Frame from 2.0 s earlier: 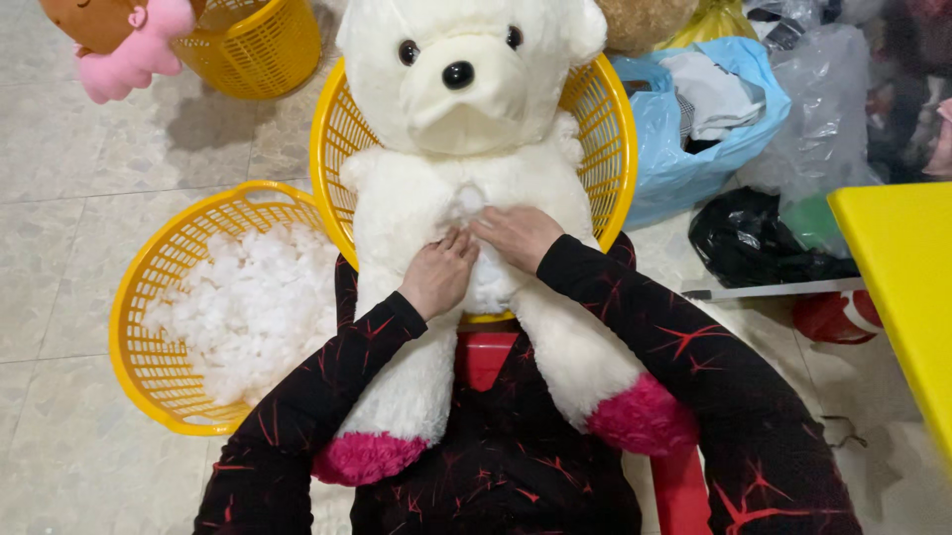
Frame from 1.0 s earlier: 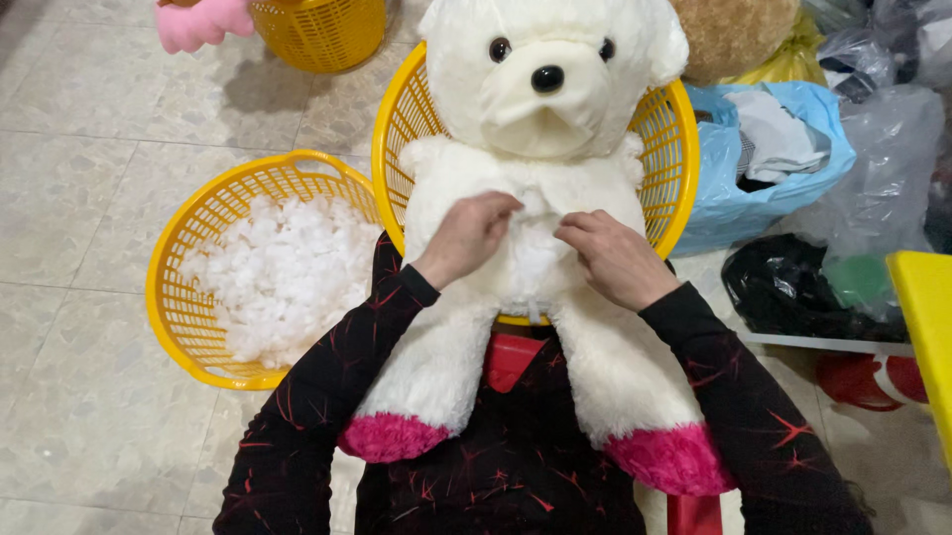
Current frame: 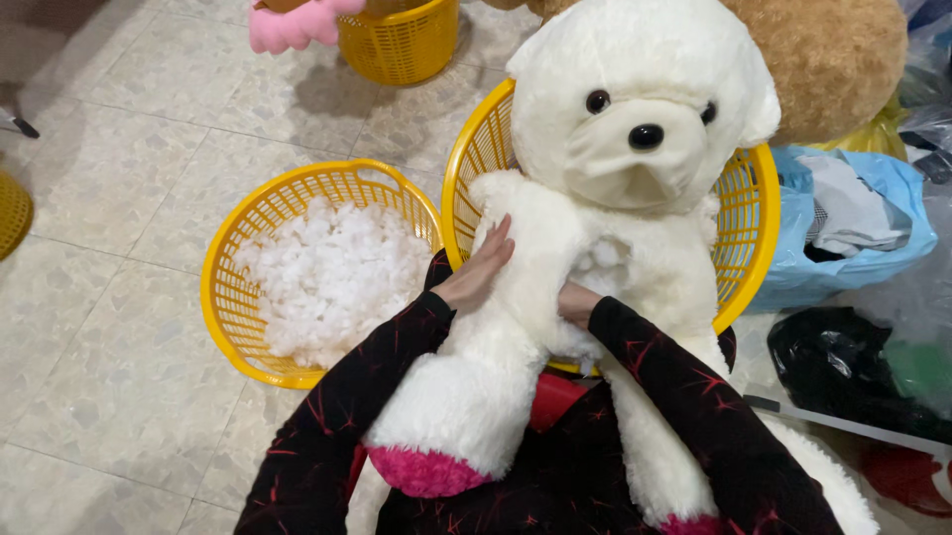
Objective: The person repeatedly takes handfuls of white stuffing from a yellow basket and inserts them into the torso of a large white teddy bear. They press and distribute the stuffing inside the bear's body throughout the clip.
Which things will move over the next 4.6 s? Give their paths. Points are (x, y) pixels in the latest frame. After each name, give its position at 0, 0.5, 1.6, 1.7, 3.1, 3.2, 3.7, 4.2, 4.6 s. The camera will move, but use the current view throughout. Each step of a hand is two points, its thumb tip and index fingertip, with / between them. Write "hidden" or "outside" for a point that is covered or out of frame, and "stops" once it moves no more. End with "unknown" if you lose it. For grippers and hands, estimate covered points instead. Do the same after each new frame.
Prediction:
left hand: (511, 249)/(504, 221) (468, 384)/(444, 327) (510, 236)/(532, 254) (509, 235)/(525, 246) (446, 269)/(437, 216) (398, 251)/(379, 207) (374, 289)/(352, 256) (389, 286)/(383, 273) (343, 271)/(340, 270)
right hand: (541, 303)/(528, 297) (584, 282)/(571, 286) (518, 276)/(502, 286) (507, 287)/(497, 299) (560, 307)/(552, 258) (507, 298)/(495, 252) (385, 291)/(384, 265) (388, 289)/(393, 259) (390, 249)/(408, 246)

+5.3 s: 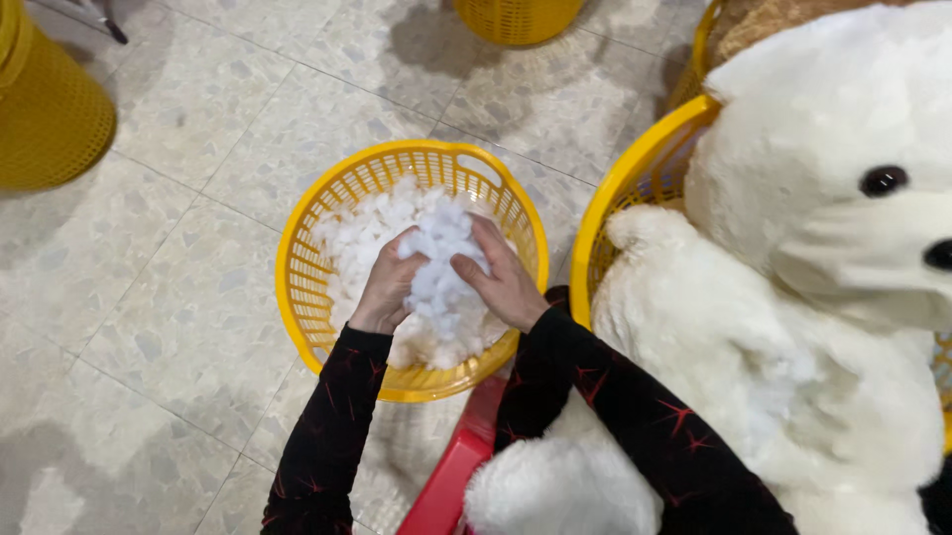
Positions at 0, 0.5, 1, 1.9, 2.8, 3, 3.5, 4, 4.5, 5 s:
large white teddy bear: (788, 334) (788, 334) (761, 301) (758, 300) (740, 283) (750, 288) (750, 287) (765, 298) (770, 307) (739, 291)
handful of white stuffing: (440, 267) (886, 338) (783, 358) (778, 382) hidden hidden hidden hidden hidden hidden
left hand: (436, 255)/(440, 236) (869, 313)/(862, 297) (744, 359)/(806, 328) (743, 402)/(784, 359) (773, 358)/(773, 355) (788, 382)/(809, 343) (802, 377)/(806, 378) (883, 408)/(869, 398) (822, 397)/(833, 394) (701, 356)/(685, 351)
right hand: (451, 261)/(455, 218) (938, 349)/outside (769, 389)/(765, 382) (809, 407)/(803, 386) (870, 371)/(863, 380) (867, 368)/(865, 377) (879, 377)/(876, 383) (880, 385)/(877, 386) (922, 408)/(923, 395) (781, 399)/(802, 403)

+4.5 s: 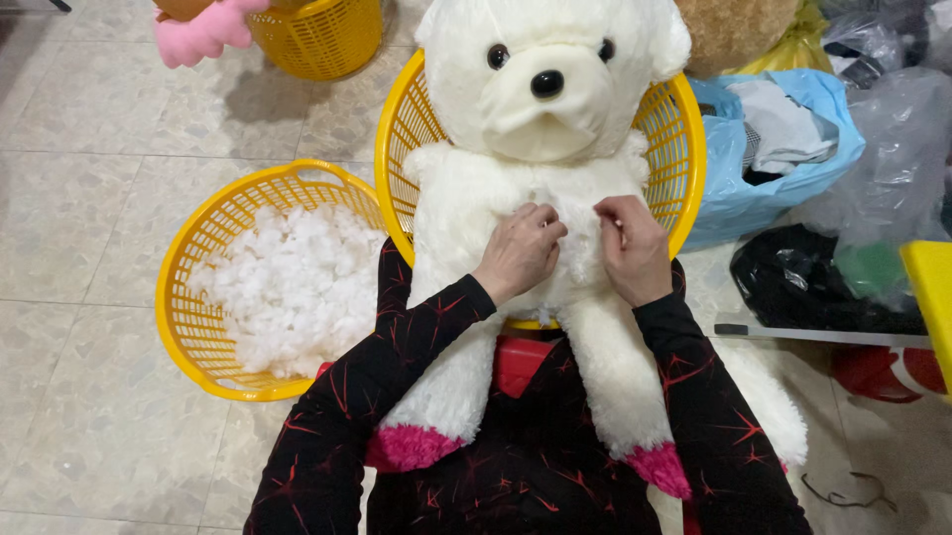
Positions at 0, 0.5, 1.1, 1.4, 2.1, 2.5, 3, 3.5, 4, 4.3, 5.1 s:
handful of white stuffing: hidden hidden hidden hidden hidden hidden hidden hidden (308, 243) (261, 244) (289, 242)
left hand: (554, 242)/(558, 237) (514, 259)/(506, 261) (489, 211)/(491, 209) (497, 207)/(493, 202) (522, 278)/(512, 278) (519, 280)/(528, 266) (331, 235)/(329, 222) (368, 260)/(337, 223) (318, 256)/(311, 258) (252, 249)/(244, 247) (315, 277)/(282, 241)
right hand: (603, 222)/(599, 212) (566, 266)/(583, 264) (526, 270)/(532, 219) (535, 267)/(530, 222) (569, 272)/(591, 274) (556, 270)/(549, 242) (347, 235)/(345, 226) (352, 234)/(353, 227) (362, 230)/(362, 228) (345, 240)/(356, 227) (281, 223)/(282, 216)

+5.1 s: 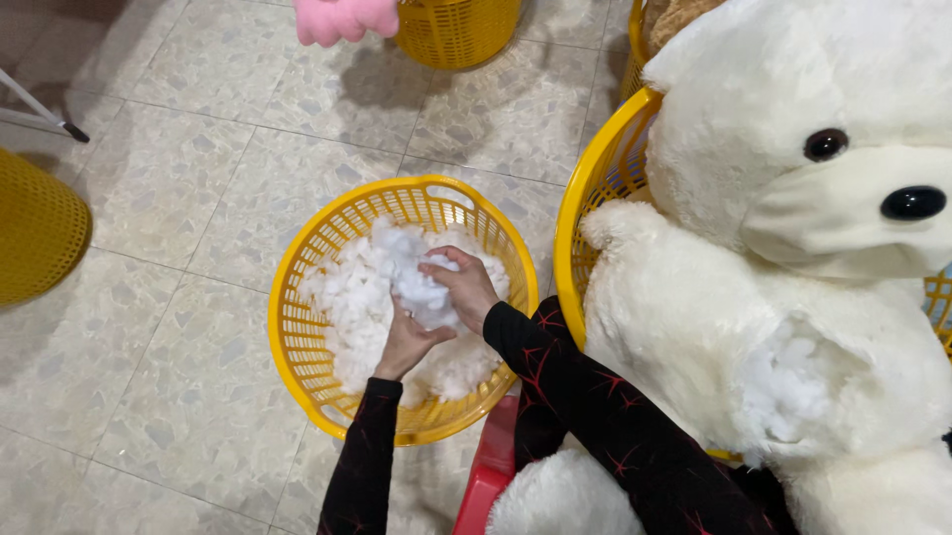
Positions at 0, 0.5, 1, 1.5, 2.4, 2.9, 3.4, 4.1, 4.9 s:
large white teddy bear: (788, 312) (788, 312) (788, 312) (740, 304) (755, 314) (769, 316) (721, 293) (752, 305) (739, 300)
handful of white stuffing: (425, 288) (450, 270) (843, 350) (778, 360) (787, 354) (797, 375) (731, 350) hidden hidden
left hand: (450, 332)/(410, 280) (378, 273)/(456, 258) (791, 290)/(808, 282) (723, 362)/(749, 346) (741, 361)/(864, 314) (759, 394)/(805, 350) (682, 323)/(677, 316) (775, 398)/(788, 332) (779, 342)/(805, 309)
right hand: (425, 270)/(424, 260) (483, 255)/(475, 230) (877, 376)/(898, 356) (777, 377)/(807, 348) (751, 406)/(761, 358) (780, 402)/(824, 353) (771, 389)/(775, 387) (775, 390)/(765, 357) (846, 322)/(844, 319)

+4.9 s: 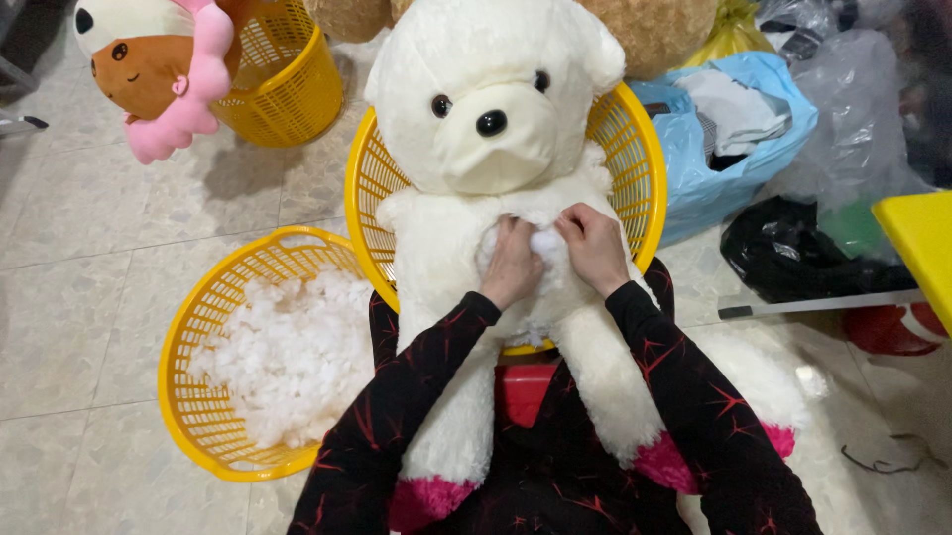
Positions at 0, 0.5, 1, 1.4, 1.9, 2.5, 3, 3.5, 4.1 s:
left hand: (533, 254)/(537, 223) (538, 288)/(536, 251) (536, 252)/(536, 241) (498, 308)/(504, 293) (489, 314)/(486, 310) (494, 313)/(492, 309) (448, 309)/(472, 276) (462, 284)/(473, 248) (461, 279)/(478, 246)
right hand: (559, 221)/(563, 221) (559, 221)/(564, 221) (563, 221)/(568, 220) (541, 276)/(535, 263) (520, 282)/(514, 266) (482, 299)/(472, 292) (493, 340)/(491, 283) (488, 299)/(480, 301) (452, 325)/(452, 333)

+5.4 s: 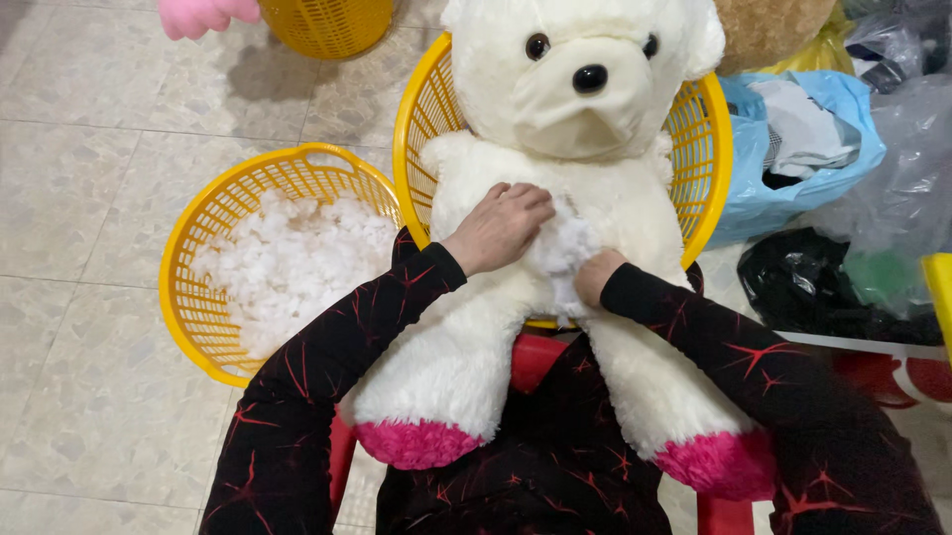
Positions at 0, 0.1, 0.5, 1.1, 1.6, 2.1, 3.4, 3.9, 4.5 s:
large white teddy bear: (561, 202) (573, 204) (542, 191) (553, 200) (564, 196) (561, 191) (562, 198) (552, 189) (571, 195)
left hand: (529, 231)/(544, 217) (532, 244)/(538, 236) (538, 253)/(554, 228) (537, 260)/(558, 229) (565, 255)/(592, 221) (628, 249)/(634, 274) (641, 256)/(645, 268) (642, 266)/(629, 267) (546, 260)/(555, 200)
right hand: (589, 290)/(594, 293) (595, 284)/(599, 284) (568, 313)/(590, 285) (594, 311)/(594, 297) (620, 215)/(632, 208) (625, 200)/(633, 202) (625, 200)/(635, 205) (632, 200)/(634, 196) (585, 251)/(594, 186)

